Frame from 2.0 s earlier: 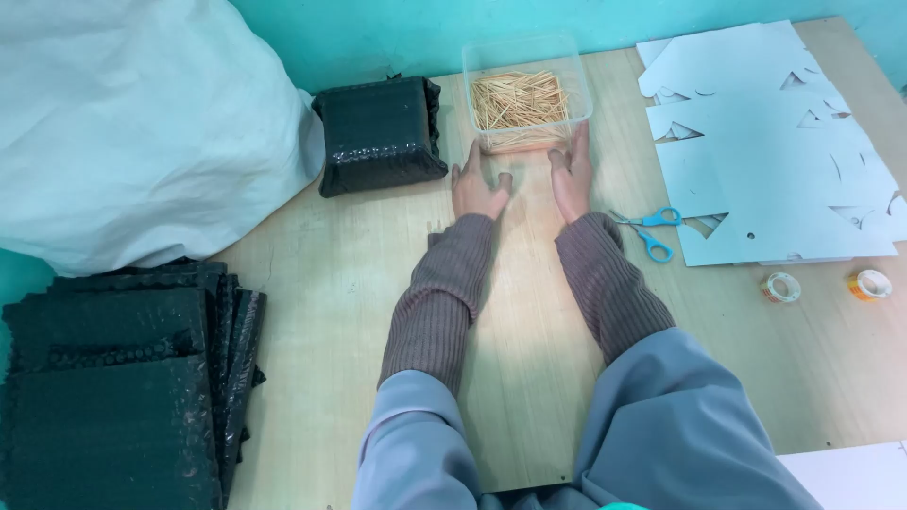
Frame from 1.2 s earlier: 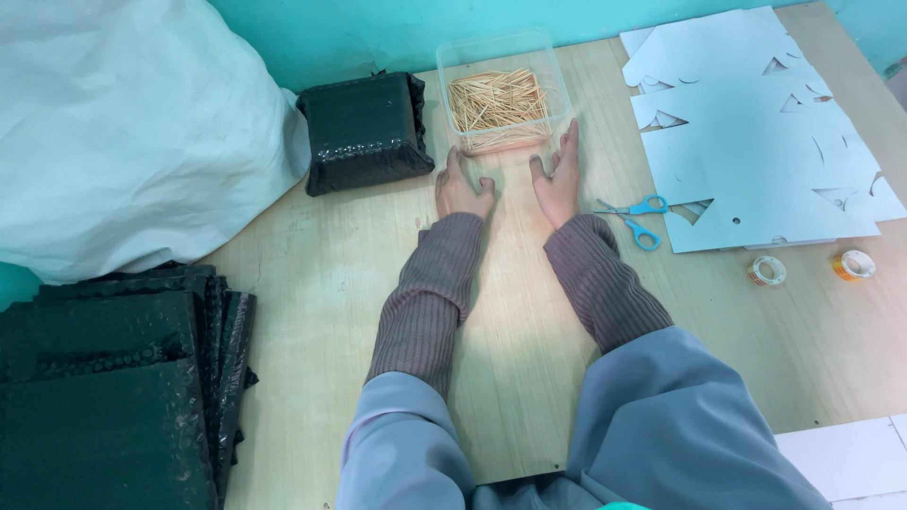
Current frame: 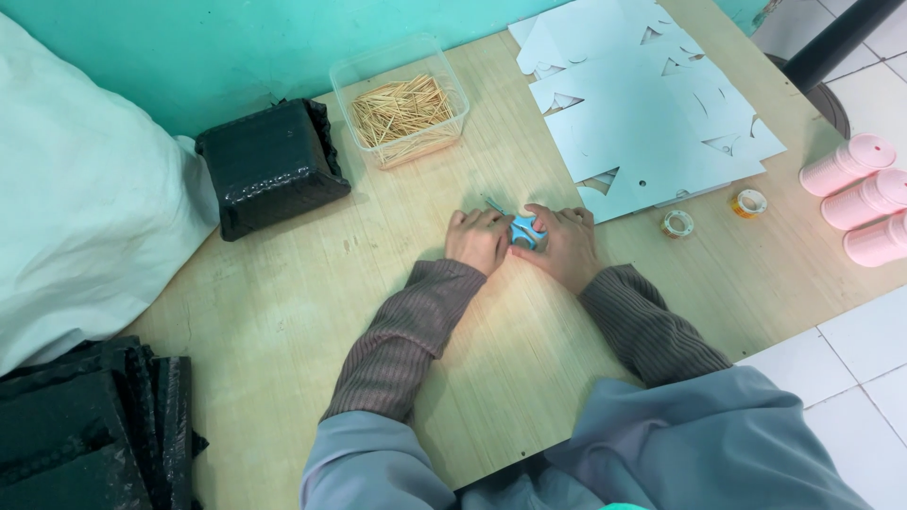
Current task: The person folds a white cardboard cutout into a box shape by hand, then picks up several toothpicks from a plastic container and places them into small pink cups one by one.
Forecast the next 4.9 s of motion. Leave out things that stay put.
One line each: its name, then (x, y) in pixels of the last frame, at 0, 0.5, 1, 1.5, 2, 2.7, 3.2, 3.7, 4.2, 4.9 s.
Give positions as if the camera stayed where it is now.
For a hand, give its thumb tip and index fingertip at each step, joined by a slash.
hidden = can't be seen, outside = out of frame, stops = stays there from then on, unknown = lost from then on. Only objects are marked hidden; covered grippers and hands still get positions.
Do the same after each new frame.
blue-handled scissors: (520, 228) (519, 225) (597, 264) (718, 247) (728, 229) stops
white cardboard box cutout: (651, 112) (651, 112) (651, 112) (651, 112) (651, 112) (649, 118) (643, 119) (636, 170) (637, 179) (469, 272)
left hand: (508, 234)/(511, 223) (508, 235)/(514, 208) (584, 309)/(592, 273) (706, 302)/(712, 258) (707, 286)/(719, 248) (604, 203)/(601, 181) (606, 193)/(600, 171) (513, 171)/(540, 167) (562, 217)/(551, 195) (463, 360)/(465, 363)
right hand: (509, 250)/(528, 209) (519, 236)/(518, 211) (613, 289)/(594, 260) (733, 270)/(722, 237) (744, 243)/(737, 230) (621, 193)/(608, 167) (641, 180)/(637, 166) (688, 216)/(670, 204) (740, 166)/(770, 161) (599, 247)/(578, 229)

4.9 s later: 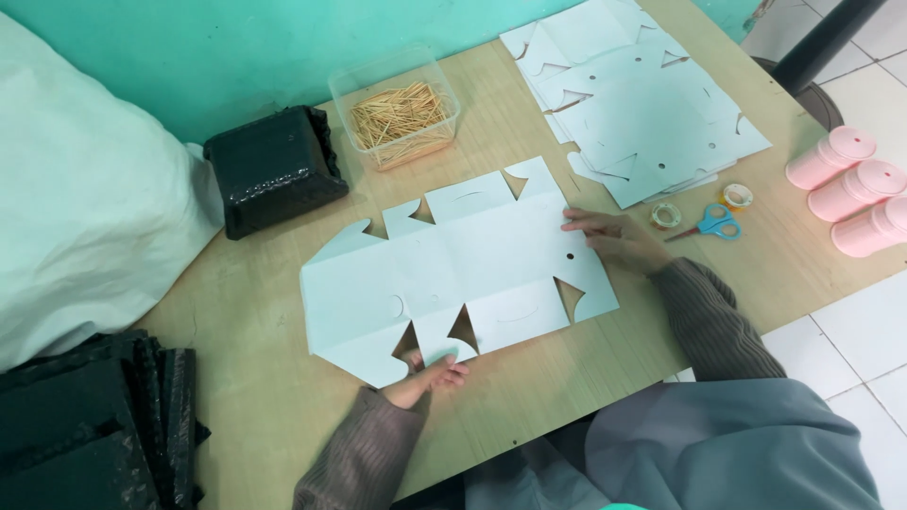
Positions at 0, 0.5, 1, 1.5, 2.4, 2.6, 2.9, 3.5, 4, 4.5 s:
white cardboard box cutout: (461, 269) (434, 268) (430, 257) (455, 222) (432, 262) (431, 261) (425, 262) (413, 275) (409, 265) (396, 256)
left hand: (456, 355)/(458, 359) (409, 365)/(444, 412) (427, 346)/(394, 286) (324, 333)/(306, 276) (275, 308)/(239, 293) (346, 312)/(318, 283) (458, 362)/(444, 312) (395, 299)/(392, 327) (384, 285)/(393, 318) (431, 284)/(437, 284)
right hand: (584, 242)/(565, 225) (539, 308)/(524, 250) (533, 265)/(521, 239) (579, 188)/(570, 206) (508, 198)/(510, 180) (529, 167)/(538, 153) (526, 172)/(524, 167) (568, 288)/(512, 248) (531, 304)/(498, 262) (472, 252)/(484, 237)

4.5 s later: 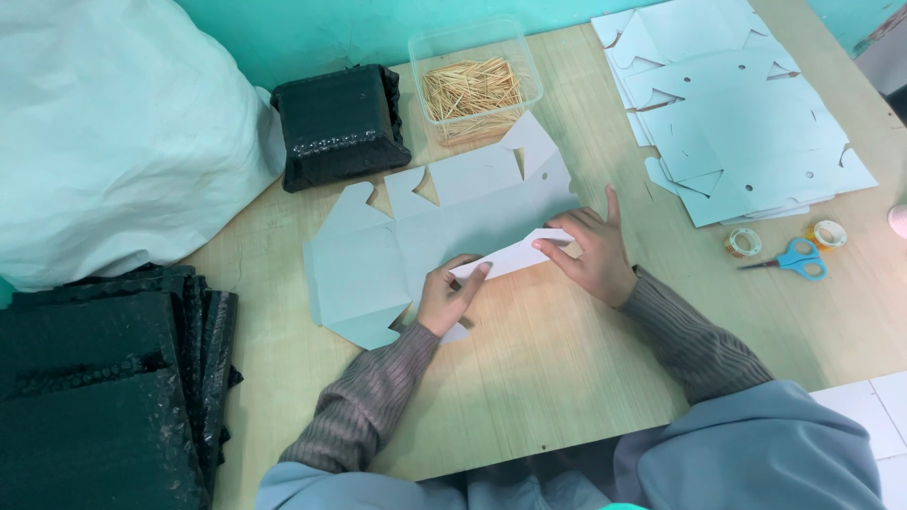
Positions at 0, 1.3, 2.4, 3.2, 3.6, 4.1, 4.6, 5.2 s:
white cardboard box cutout: (453, 235) (452, 239) (460, 219) (471, 217) (468, 216) (508, 230) (527, 260) (524, 253)
left hand: (485, 270)/(489, 271) (443, 356)/(434, 294) (479, 248)/(480, 239) (503, 261)/(503, 246) (498, 291)/(498, 270) (480, 311)/(488, 299) (500, 285)/(448, 315) (447, 243)/(443, 233)
right hand: (534, 244)/(549, 231) (532, 263)/(509, 244) (537, 250)/(537, 245) (530, 261)/(520, 242) (528, 257)/(520, 250) (627, 239)/(616, 205) (581, 220)/(583, 220) (603, 281)/(580, 267)

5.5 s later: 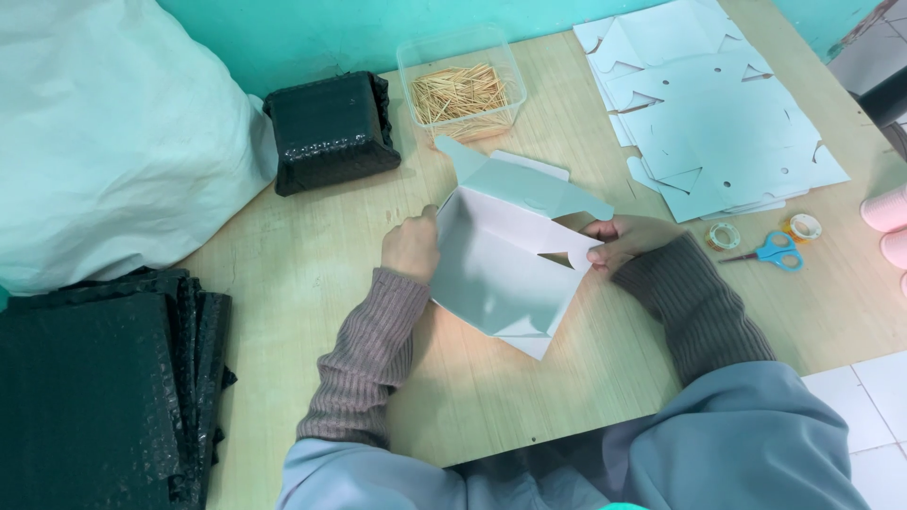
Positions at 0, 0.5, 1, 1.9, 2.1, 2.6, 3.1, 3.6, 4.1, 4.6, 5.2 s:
white cardboard box cutout: (514, 248) (517, 238) (519, 237) (511, 228) (507, 226) (509, 218) (521, 214) (521, 215) (551, 227) stops
left hand: (426, 237)/(427, 224) (442, 218)/(437, 205) (442, 223)/(444, 215) (511, 336)/(503, 322) (462, 323)/(460, 321) (442, 296)/(422, 301) (451, 316)/(465, 285) (450, 279)/(449, 278) (468, 288)/(465, 278) (468, 290)/(463, 281) (484, 297)/(492, 279)
right hand: (592, 262)/(577, 260) (594, 269)/(603, 265) (594, 263)/(603, 259) (598, 294)/(566, 272) (526, 322)/(495, 283) (514, 286)/(503, 273) (523, 250)/(531, 219) (512, 268)/(523, 231) (526, 275)/(530, 285) (525, 275)/(553, 290) (529, 274)/(510, 249)

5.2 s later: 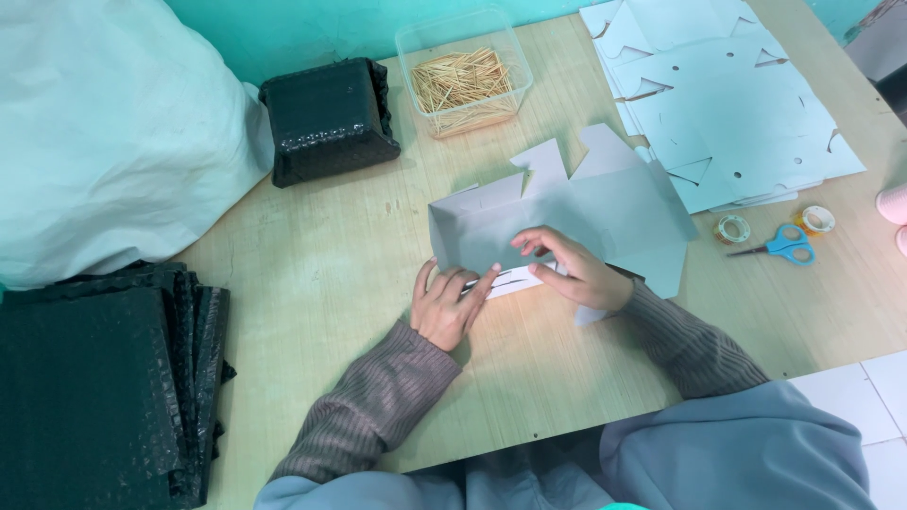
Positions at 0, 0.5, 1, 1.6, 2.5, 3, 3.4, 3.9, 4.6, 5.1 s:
white cardboard box cutout: (560, 220) (516, 190) (536, 203) (530, 202) (528, 200) (511, 220) (510, 223) (510, 223) (477, 209) (474, 217)
left hand: (488, 291)/(496, 272) (462, 271)/(458, 261) (473, 271)/(481, 253) (480, 269)/(483, 261) (491, 274)/(488, 271) (410, 237)/(405, 223) (444, 263)/(441, 263) (482, 281)/(501, 265) (476, 254)/(479, 244) (490, 270)/(499, 260)
right hand: (534, 267)/(515, 242) (576, 247)/(566, 241) (532, 246)/(533, 240) (527, 239)/(537, 237) (516, 251)/(497, 243) (573, 227)/(568, 241) (584, 210)/(574, 195) (584, 216)/(576, 203) (537, 263)/(531, 260) (536, 269)/(525, 259)

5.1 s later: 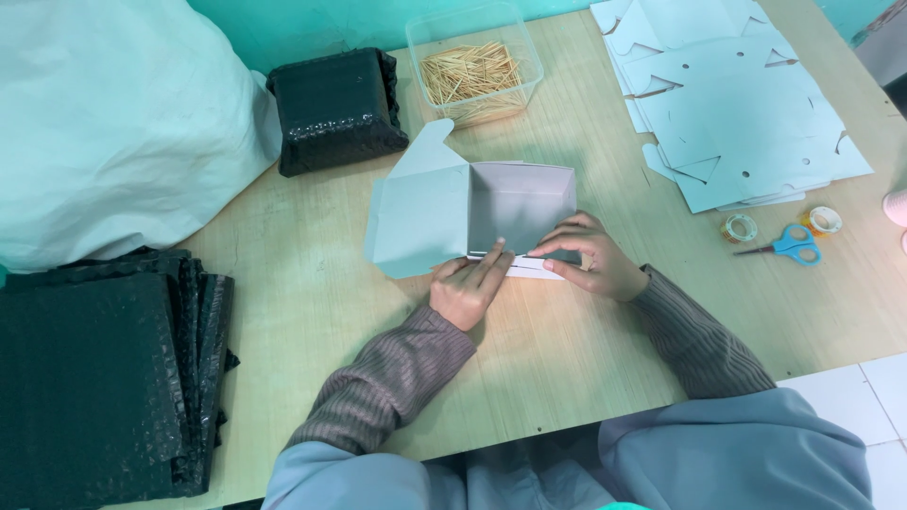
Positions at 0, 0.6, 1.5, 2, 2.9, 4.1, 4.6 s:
white cardboard box cutout: (485, 210) (494, 204) (520, 223) (521, 224) (519, 224) (518, 223) (540, 195)
left hand: (500, 263)/(509, 253) (518, 280)/(515, 265) (478, 275)/(461, 226) (468, 260)/(461, 222) (460, 247)/(457, 217) (470, 254)/(460, 225) (481, 207)/(477, 181)
right hand: (545, 262)/(534, 253) (524, 279)/(526, 255) (578, 228)/(582, 185) (577, 215)/(562, 183) (582, 220)/(561, 195) (572, 225)/(563, 191) (597, 180)/(584, 162)

